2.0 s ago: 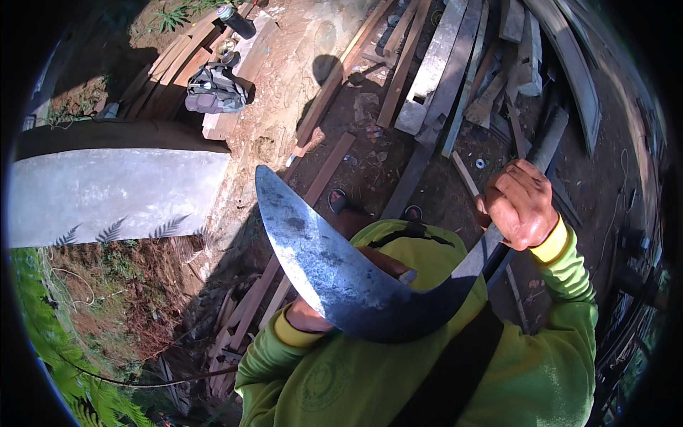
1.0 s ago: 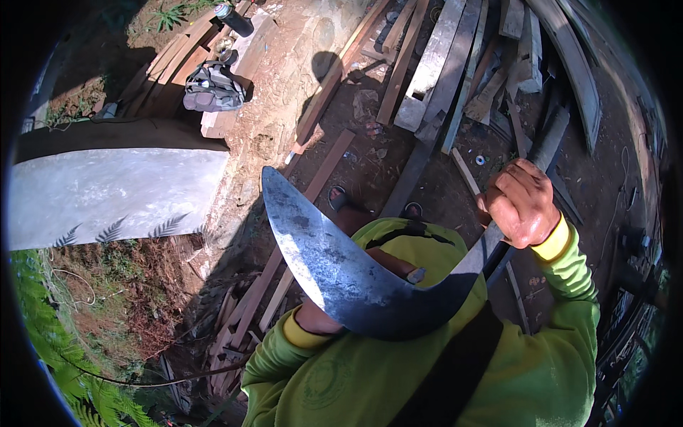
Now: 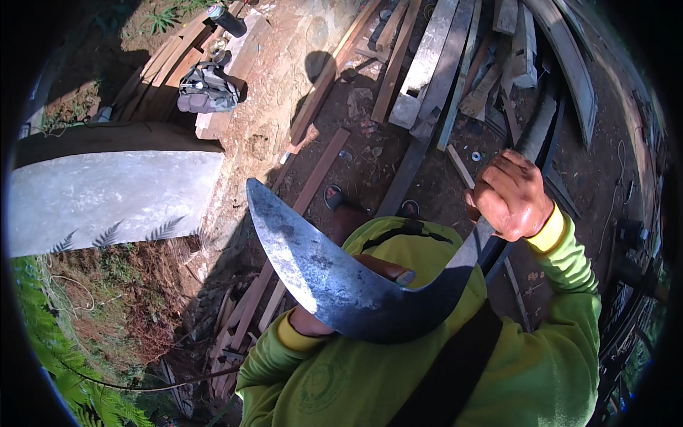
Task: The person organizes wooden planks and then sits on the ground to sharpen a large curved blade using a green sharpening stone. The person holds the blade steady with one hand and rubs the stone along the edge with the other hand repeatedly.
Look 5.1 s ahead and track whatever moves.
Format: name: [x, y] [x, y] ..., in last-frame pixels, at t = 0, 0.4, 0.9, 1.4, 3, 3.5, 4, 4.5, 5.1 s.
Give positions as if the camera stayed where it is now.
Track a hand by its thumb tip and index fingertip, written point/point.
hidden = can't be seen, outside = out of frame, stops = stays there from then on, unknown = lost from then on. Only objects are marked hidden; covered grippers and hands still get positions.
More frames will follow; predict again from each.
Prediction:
large curved sickle: [363, 303] [360, 307] [432, 195] [361, 301] [360, 298] [357, 301] [526, 96] [403, 213] [362, 295]
green pencil-like stick with pale tip: [402, 279] [396, 283] [328, 319] [391, 261] [400, 265] [388, 272] [321, 281] [333, 284] [390, 262]
left hand: [377, 292]/[395, 272] [370, 295]/[387, 277] [306, 315]/[329, 307] [380, 277]/[390, 254] [381, 281]/[398, 260] [361, 283]/[380, 261] [329, 253]/[345, 230] [348, 251]/[363, 232] [376, 286]/[388, 255]
right hand: [473, 201]/[485, 194] [475, 204]/[479, 193] [508, 156]/[516, 136] [461, 200]/[473, 193] [464, 189]/[475, 184] [456, 195]/[474, 191] [512, 120]/[512, 126] [447, 184]/[460, 174] [442, 207]/[453, 195]

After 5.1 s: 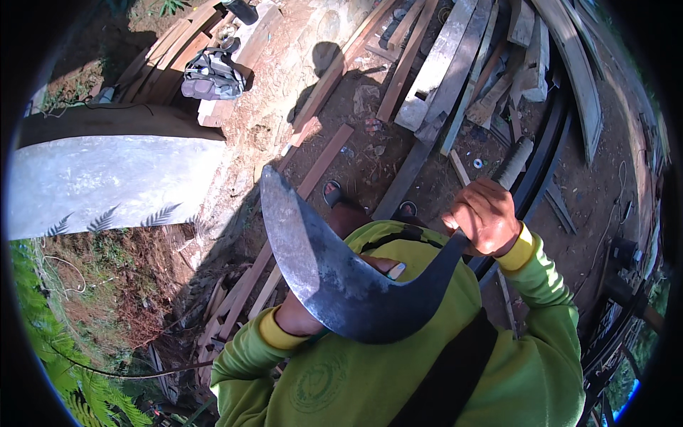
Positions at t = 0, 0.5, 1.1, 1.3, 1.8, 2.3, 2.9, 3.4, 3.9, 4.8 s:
large curved sickle: [361, 302] [361, 309] [357, 311] [357, 310] [357, 312] [354, 316] [462, 155] [359, 304] [358, 310] [502, 128]
green pencil-like stick with pale tip: [393, 273] [397, 283] [396, 284] [395, 285] [398, 285] [394, 289] [330, 303] [390, 276] [394, 284] [346, 267]
left hand: [378, 296]/[391, 266] [371, 298]/[391, 275] [369, 287]/[388, 265] [364, 287]/[382, 261] [373, 286]/[389, 260] [373, 307]/[393, 283] [342, 284]/[362, 259] [370, 294]/[385, 266] [371, 293]/[388, 272] [358, 248]/[364, 226]
right hand: [447, 220]/[460, 210] [453, 218]/[468, 211] [449, 219]/[466, 212] [453, 215]/[470, 208] [449, 220]/[461, 211] [451, 222]/[456, 216] [491, 155]/[506, 146] [448, 220]/[454, 213] [449, 220]/[456, 214] [503, 164]/[500, 159]

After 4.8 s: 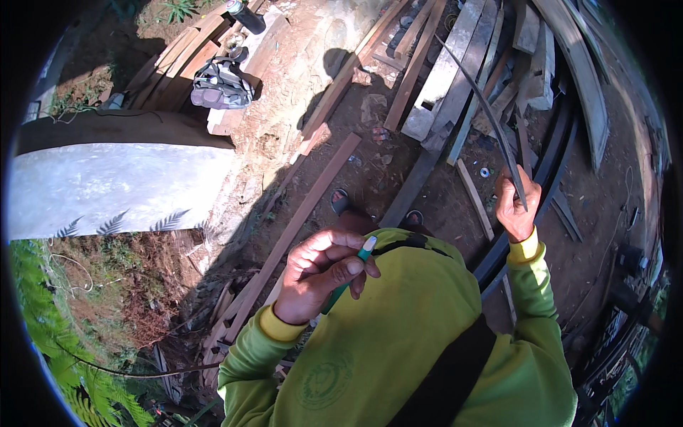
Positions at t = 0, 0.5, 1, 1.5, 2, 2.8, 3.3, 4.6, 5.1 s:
large curved sickle: [504, 144] [495, 147] [478, 162] [398, 243] [369, 291] [370, 302] [370, 305] [364, 313] [360, 317]
green pencil-like stick with pale tip: [346, 281] [352, 241] [354, 239] hidden hidden [396, 276] [400, 282] [399, 290] [391, 296]
left hand: [358, 264]/[363, 243] [354, 249]/[350, 227] [355, 251]/[354, 222] [356, 266]/[365, 241] [369, 284]/[377, 250] [381, 302]/[390, 270] [383, 303]/[396, 273] [376, 304]/[396, 288] [357, 308]/[383, 292]
right hand: [503, 180]/[501, 176] [495, 172]/[492, 177] [482, 182]/[485, 191] [457, 212]/[463, 203] [449, 227]/[452, 217] [455, 224]/[468, 221] [455, 226]/[470, 221] [459, 231]/[474, 227] [462, 234]/[471, 228]

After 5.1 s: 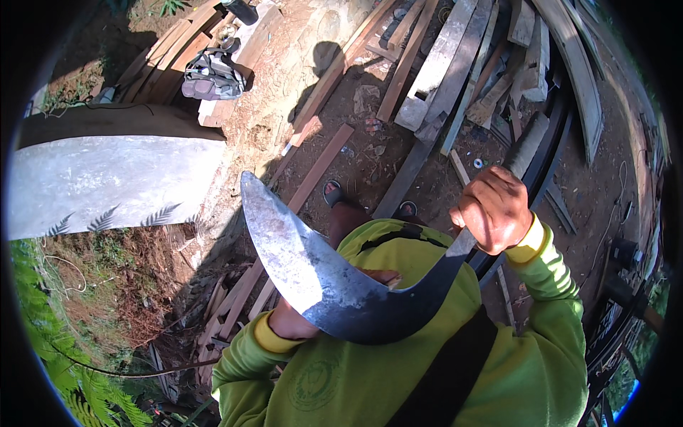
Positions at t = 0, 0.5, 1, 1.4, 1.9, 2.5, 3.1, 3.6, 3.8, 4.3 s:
large curved sickle: [360, 306] [437, 204] [474, 170] [444, 190] [423, 203] [362, 305] [361, 309] [362, 306] [363, 304] [362, 295]
green pencil-like stick with pale tip: [392, 283] [351, 286] [342, 285] [336, 286] [337, 280] [393, 280] [390, 281] [396, 277] [396, 275] [395, 263]
left hand: [356, 296]/[383, 279] [344, 295]/[360, 267] [348, 273]/[367, 247] [343, 262]/[364, 241] [348, 260]/[364, 234] [370, 308]/[388, 268] [335, 303]/[383, 275] [346, 284]/[387, 278] [339, 284]/[386, 275] [321, 277]/[378, 257]
right hand: [462, 218]/[473, 210] [499, 165]/[520, 157] [492, 164]/[505, 162] [480, 164]/[490, 170] [470, 182]/[478, 180] [452, 221]/[459, 213] [458, 219]/[470, 210] [464, 216]/[472, 203] [472, 214]/[475, 198] [480, 202]/[480, 183]

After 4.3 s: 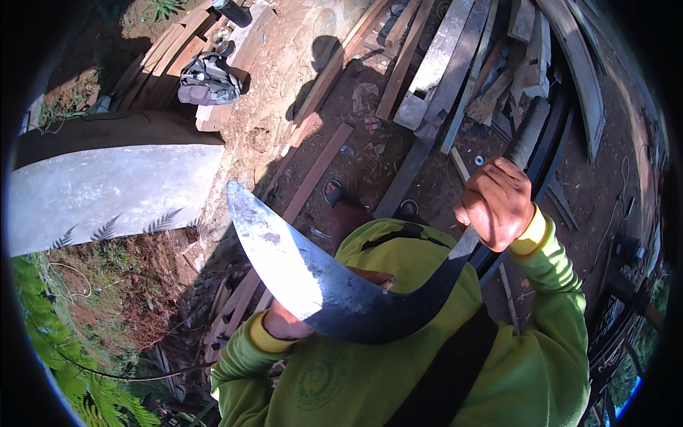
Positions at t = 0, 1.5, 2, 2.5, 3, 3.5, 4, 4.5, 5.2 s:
large curved sickle: [356, 310] [350, 309] [369, 287] [556, 118] [372, 270] [356, 317] [355, 323] [353, 331] [414, 208]
green pencil-like stick with pale tip: [385, 285] [383, 288] [352, 286] [319, 284] [328, 323] [385, 293] [386, 303] [378, 310] [333, 308]
left hand: [314, 301]/[370, 277] [303, 266]/[371, 269] [317, 306]/[340, 275] [323, 262]/[338, 233] [343, 270]/[355, 254] [355, 305]/[373, 287] [340, 320]/[375, 296] [308, 308]/[367, 302] [337, 289]/[353, 262]
right hand: [475, 217]/[475, 200] [452, 222]/[459, 213] [466, 207]/[479, 199] [516, 152]/[506, 165] [449, 213]/[450, 204] [450, 235]/[452, 226] [448, 239]/[456, 231] [463, 246]/[462, 226] [484, 175]/[493, 165]

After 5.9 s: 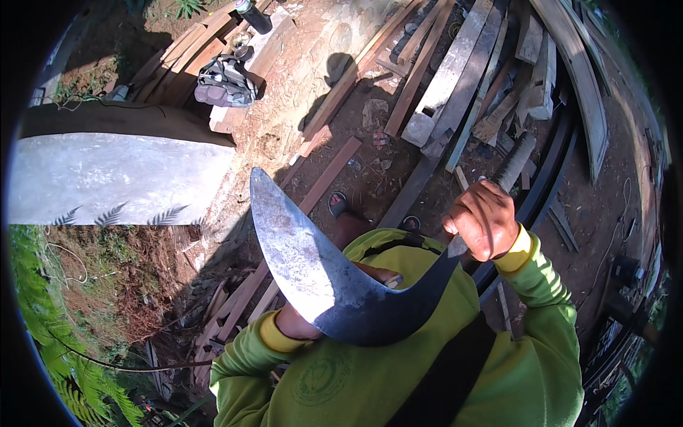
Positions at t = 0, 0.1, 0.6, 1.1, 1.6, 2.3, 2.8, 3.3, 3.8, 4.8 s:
large curved sickle: [357, 306] [358, 306] [357, 314] [476, 147] [359, 302] [352, 317] [523, 155] [362, 297] [358, 306] [354, 313]
green pencil-like stick with pale tip: [391, 283] [391, 283] [388, 290] [339, 288] [382, 273] [354, 293] [334, 307] [385, 263] [386, 280] [379, 288]
left hand: [369, 298]/[386, 278] [358, 295]/[373, 279] [356, 307]/[375, 295] [336, 281]/[357, 258] [336, 287]/[369, 261] [311, 303]/[344, 287] [343, 290]/[365, 262] [350, 283]/[370, 260] [317, 286]/[371, 269] [337, 304]/[367, 284]
right hand: [453, 233]/[452, 221] [453, 233]/[453, 220] [460, 226]/[460, 214] [497, 147]/[516, 140] [450, 229]/[450, 218] [449, 240]/[451, 229] [504, 163]/[502, 171] [448, 228]/[450, 216] [445, 230]/[449, 222] [451, 235]/[450, 223]

